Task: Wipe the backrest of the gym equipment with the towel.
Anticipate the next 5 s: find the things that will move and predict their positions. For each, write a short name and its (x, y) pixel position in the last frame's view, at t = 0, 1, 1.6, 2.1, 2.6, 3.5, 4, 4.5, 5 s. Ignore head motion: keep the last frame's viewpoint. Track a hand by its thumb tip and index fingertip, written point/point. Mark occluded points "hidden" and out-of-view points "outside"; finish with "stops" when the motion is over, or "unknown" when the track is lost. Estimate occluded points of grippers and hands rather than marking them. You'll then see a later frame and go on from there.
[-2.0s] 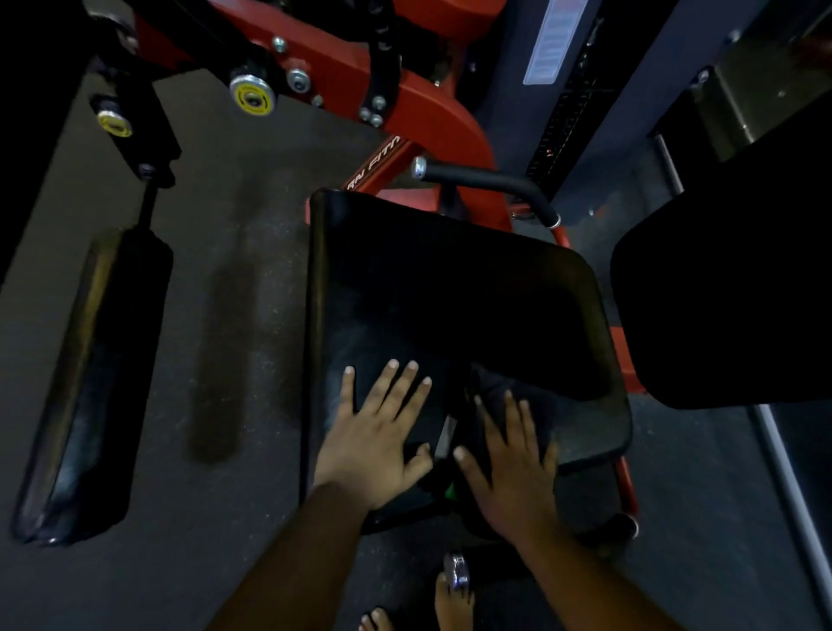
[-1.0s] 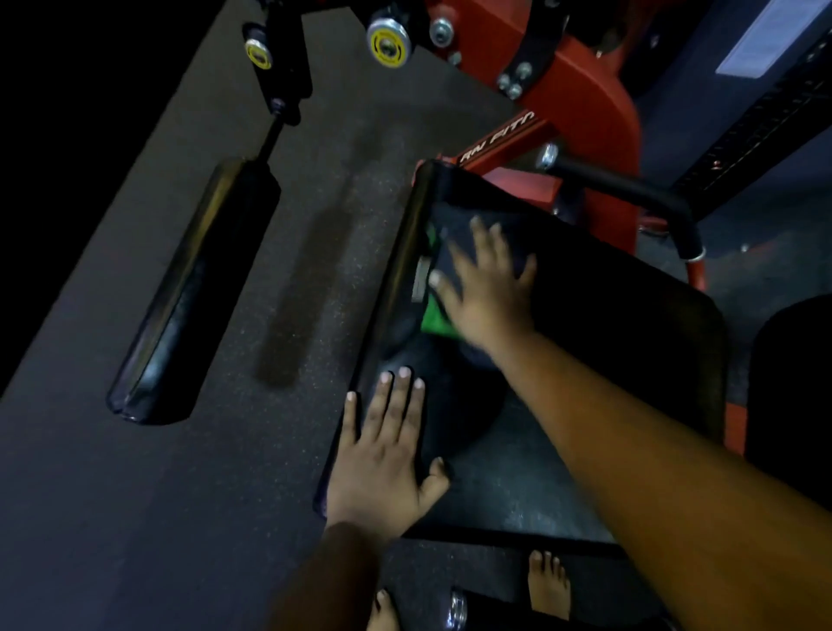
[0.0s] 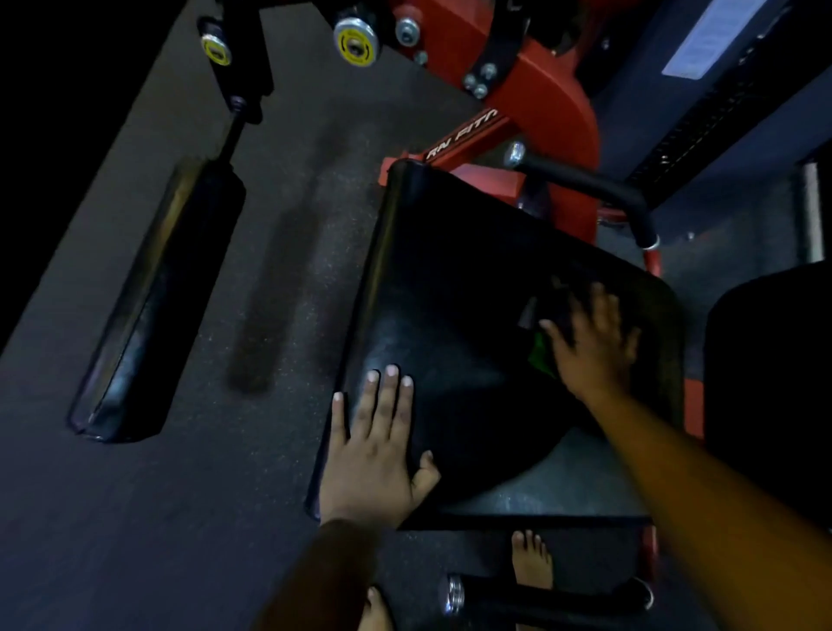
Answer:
dark grey and green towel: (578, 332) (620, 460) (600, 418) (524, 464) outside hidden hidden hidden hidden
left hand: (425, 456)/(398, 383) (435, 452)/(424, 383) (474, 456)/(463, 385) (459, 463)/(448, 393) outside unknown
right hand: (546, 320)/(572, 295) (592, 452)/(617, 417) (572, 405)/(595, 380) (477, 467)/(498, 422) outside unknown

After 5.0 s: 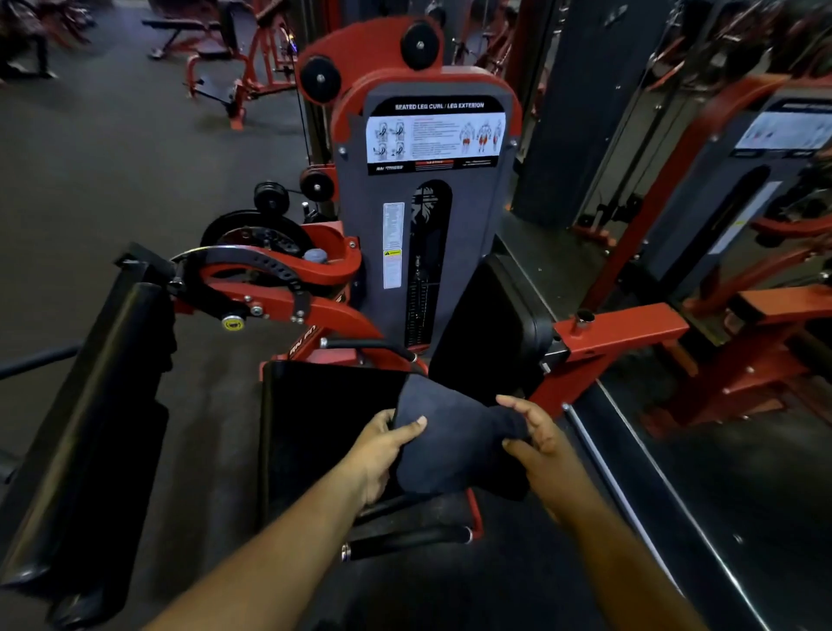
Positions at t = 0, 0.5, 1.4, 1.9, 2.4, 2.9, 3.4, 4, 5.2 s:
dark grey and green towel: (455, 440) (507, 408) (506, 286) (502, 281) (497, 279) (499, 306) (443, 339) (459, 332) (454, 384)
left hand: (430, 420)/(417, 418) (474, 437)/(480, 392) (476, 343)/(463, 324) (494, 366)/(469, 324) (492, 367)/(464, 333) (478, 398)/(454, 363) (464, 430)/(442, 409) (459, 433)/(434, 409) (460, 462)/(435, 429)
right hand: (506, 447)/(500, 401) (531, 395)/(536, 341) (484, 307)/(488, 271) (487, 309)/(485, 278) (485, 325)/(475, 295) (489, 361)/(476, 337) (430, 381)/(421, 360) (454, 374)/(445, 354) (451, 431)/(438, 408)

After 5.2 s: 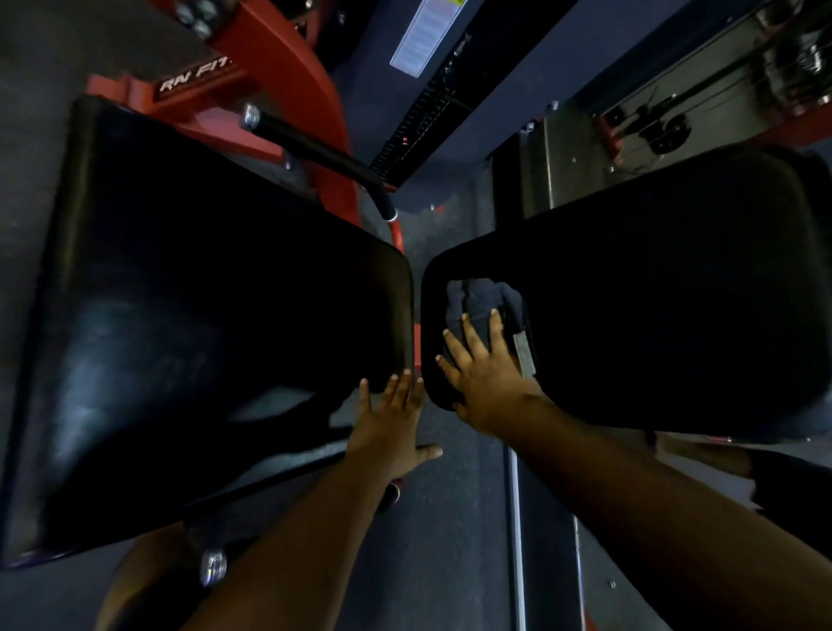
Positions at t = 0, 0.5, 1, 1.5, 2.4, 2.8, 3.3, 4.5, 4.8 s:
dark grey and green towel: (484, 323) (470, 273) (781, 283) outside (782, 195) (712, 178) (521, 230) outside outside
left hand: (443, 442)/(416, 372) (444, 397)/(417, 330) (597, 406)/(562, 304) (632, 402)/(623, 287) (602, 393)/(614, 286) (565, 393)/(515, 294) (478, 400)/(449, 323) outside/(504, 570) outside
right hand: (450, 397)/(437, 346) (433, 319)/(432, 281) (663, 362)/(690, 281) (727, 401)/(765, 308) (670, 276)/(678, 192) (606, 265)/(609, 183) (472, 289)/(469, 236) outside/(558, 602) outside

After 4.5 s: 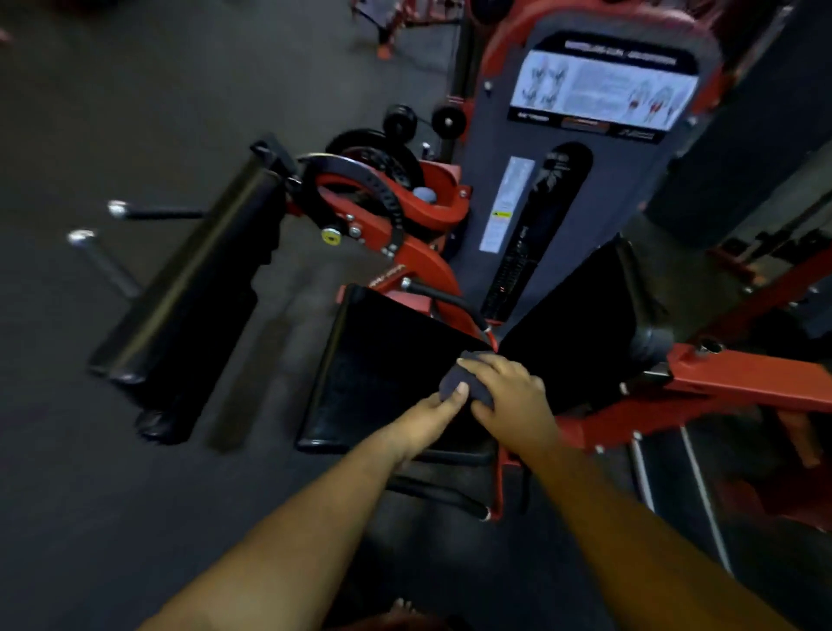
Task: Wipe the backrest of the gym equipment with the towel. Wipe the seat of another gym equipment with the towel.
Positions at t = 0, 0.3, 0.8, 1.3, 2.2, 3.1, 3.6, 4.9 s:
dark grey and green towel: (468, 380) (370, 401) (42, 500) outside outside hidden outside hidden
left hand: (473, 382)/(465, 390) (370, 402)/(364, 389) (8, 458)/(30, 435) outside outside unknown
right hand: (477, 403)/(459, 361) (361, 428)/(367, 368) (55, 492)/(77, 427) outside outside outside unknown

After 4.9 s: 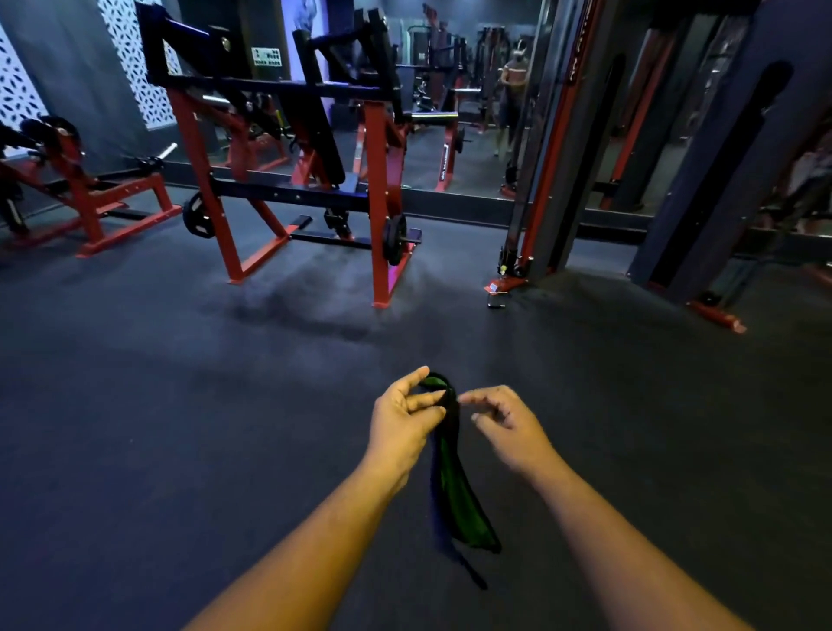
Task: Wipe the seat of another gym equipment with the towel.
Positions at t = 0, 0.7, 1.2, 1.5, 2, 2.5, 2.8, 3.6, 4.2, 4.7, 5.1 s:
dark grey and green towel: (455, 475) (499, 269) (491, 202) (486, 193) (491, 173) (483, 175) (483, 161) (491, 134) (495, 118) (467, 115) (434, 121)
left hand: (440, 416)/(426, 375) (462, 240)/(476, 224) (486, 207)/(487, 207) (489, 178)/(484, 178) (485, 164)/(485, 159) (477, 166)/(475, 166) (481, 156)/(470, 151) (487, 127)/(487, 128) (492, 105)/(493, 109) (462, 114)/(461, 116) (428, 121)/(427, 124)
right hand: (476, 420)/(458, 394) (513, 250)/(518, 240) (501, 169)/(506, 158) (501, 157)/(498, 168) (502, 167)/(500, 170) (490, 171)/(492, 169) (490, 160)/(492, 153) (500, 126)/(501, 127) (501, 113)/(501, 114) (469, 108)/(468, 110) (435, 116)/(432, 115)

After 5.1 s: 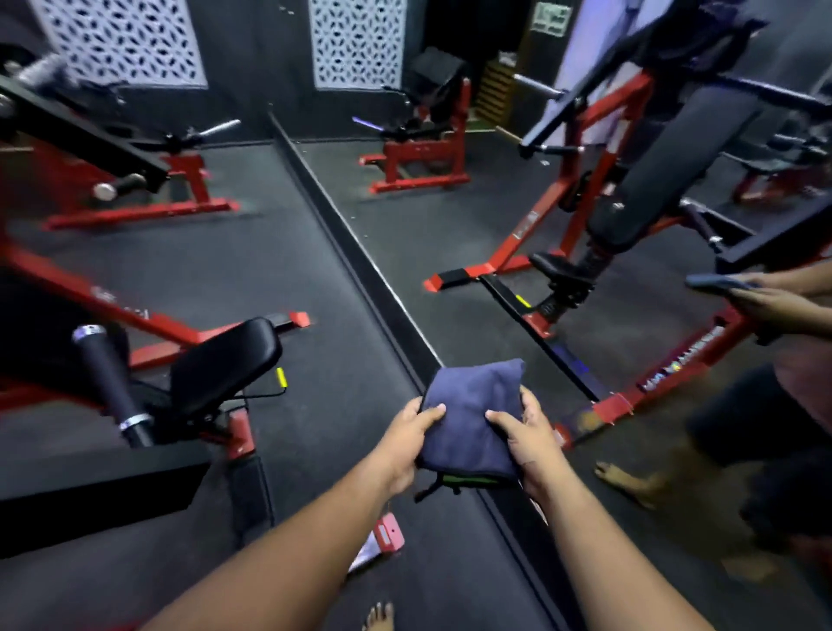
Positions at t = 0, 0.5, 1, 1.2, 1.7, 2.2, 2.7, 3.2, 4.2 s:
dark grey and green towel: (472, 423) (383, 317) (306, 291) (280, 296) (232, 310) (229, 331) (222, 330) (224, 333) (210, 338)
left hand: (444, 406)/(446, 404) (372, 314)/(364, 311) (292, 286)/(279, 291) (270, 298)/(256, 301) (234, 320)/(223, 332) (225, 361)/(212, 379) stops
right hand: (485, 415)/(498, 384) (395, 310)/(392, 289) (313, 282)/(306, 267) (286, 285)/(276, 272) (236, 299)/(222, 298) (237, 346)/(217, 346) (235, 343)/(210, 341) (230, 343)/(208, 346) (218, 352)/(196, 355)

